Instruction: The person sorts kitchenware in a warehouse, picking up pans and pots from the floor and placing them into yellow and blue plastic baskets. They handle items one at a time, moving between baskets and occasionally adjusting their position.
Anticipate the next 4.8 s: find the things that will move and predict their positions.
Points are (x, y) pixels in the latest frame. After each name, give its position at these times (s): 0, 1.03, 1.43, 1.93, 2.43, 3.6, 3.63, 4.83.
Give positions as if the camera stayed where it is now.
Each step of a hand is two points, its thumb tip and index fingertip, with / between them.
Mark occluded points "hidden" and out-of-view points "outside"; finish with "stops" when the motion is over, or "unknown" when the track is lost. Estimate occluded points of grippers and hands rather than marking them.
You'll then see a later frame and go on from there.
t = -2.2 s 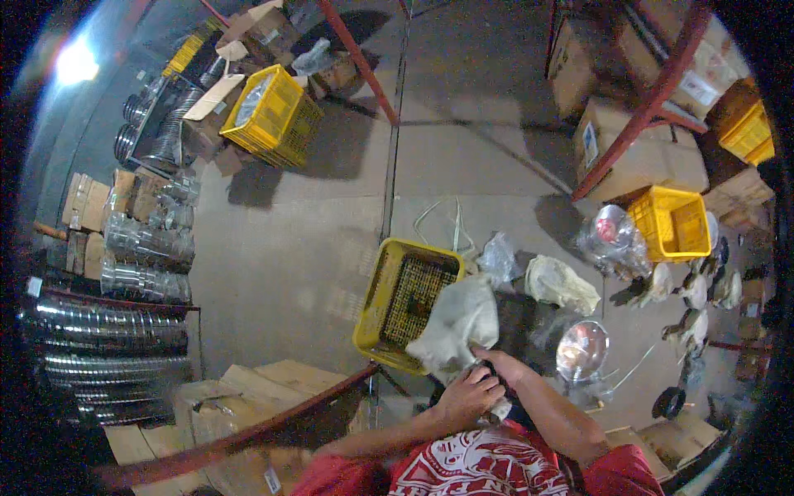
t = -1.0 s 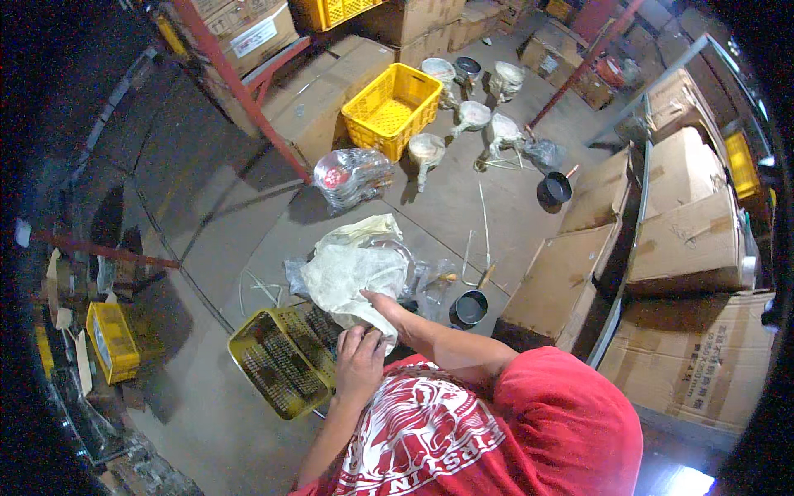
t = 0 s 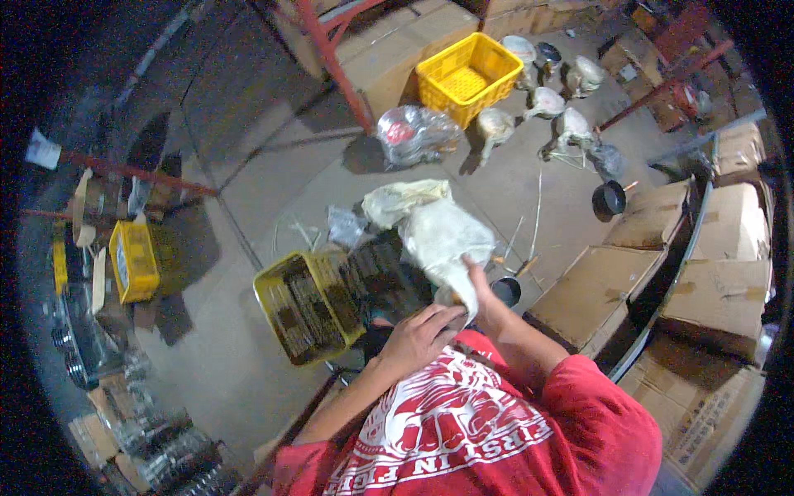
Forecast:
wooden-handled pan wrapped in a white cloth bag: (447, 248) (429, 220) (445, 215) (431, 218) (431, 214) (512, 329) (510, 336) (535, 358)
left hand: (453, 333)/(456, 314) (450, 345)/(452, 334) (434, 312)/(405, 271) (424, 293)/(410, 281) (421, 293)/(409, 282) (358, 316)/(358, 299) (351, 314)/(350, 298) (492, 280)/(486, 269)
right hand: (462, 256)/(435, 267) (441, 235)/(423, 246) (453, 236)/(434, 240) (448, 236)/(426, 237) (447, 237)/(424, 232) (494, 339)/(492, 335) (492, 345)/(491, 342) (513, 397)/(518, 390)

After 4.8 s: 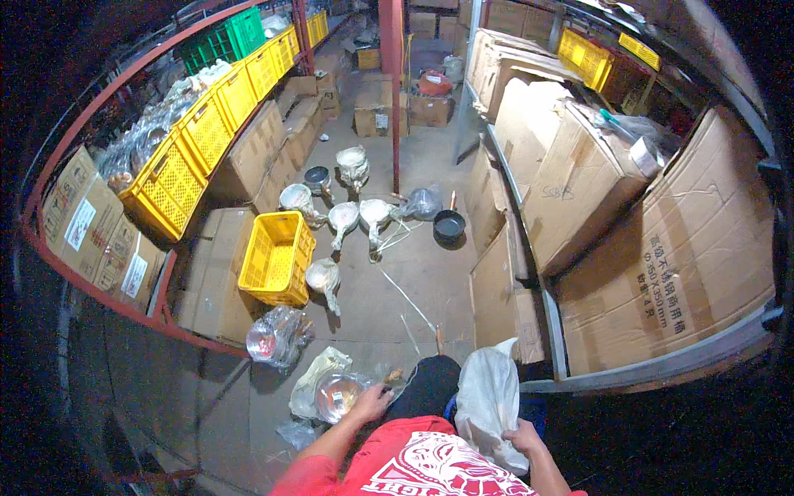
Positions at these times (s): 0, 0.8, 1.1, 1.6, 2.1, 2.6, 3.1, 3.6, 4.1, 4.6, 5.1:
wooden-handled pan wrapped in a white cloth bag: (489, 399) (442, 251) (407, 188) (421, 160) (450, 172) (460, 147) (450, 127) (443, 109) hidden hidden hidden
left hand: (392, 395)/(386, 390) (369, 273)/(363, 272) (384, 154)/(383, 157) (391, 153)/(391, 135) (440, 142)/(432, 144) (439, 115)/(436, 123) (430, 110)/(424, 113) (403, 130)/(398, 134) (393, 114)/(392, 118) (391, 106)/(392, 108) (411, 84)/(412, 88)
right hand: (502, 437)/(505, 427) (465, 291)/(469, 279) (441, 239)/(443, 220) (466, 207)/(464, 187) (469, 215)/(475, 206) (473, 165)/(479, 164) (458, 138)/(466, 140) (450, 111)/(457, 114) unknown

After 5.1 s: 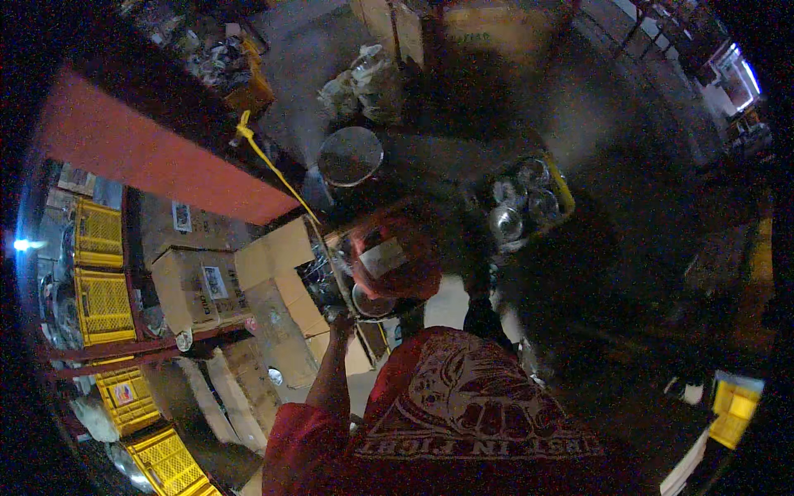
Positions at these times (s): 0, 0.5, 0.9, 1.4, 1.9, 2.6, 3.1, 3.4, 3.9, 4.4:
wooden-handled pan wrapped in a white cloth bag: hidden hidden hidden hidden (389, 53) (383, 67) (345, 63) (333, 75) (335, 96) (344, 113)
left hand: (348, 314)/(352, 308) (425, 300)/(424, 297) (426, 274)/(424, 272) (395, 182)/(395, 185) (373, 177)/(372, 184) (394, 129)/(395, 141) (317, 78)/(304, 86) (312, 97)/(310, 101) (327, 115)/(315, 118) (336, 136)/(321, 142)

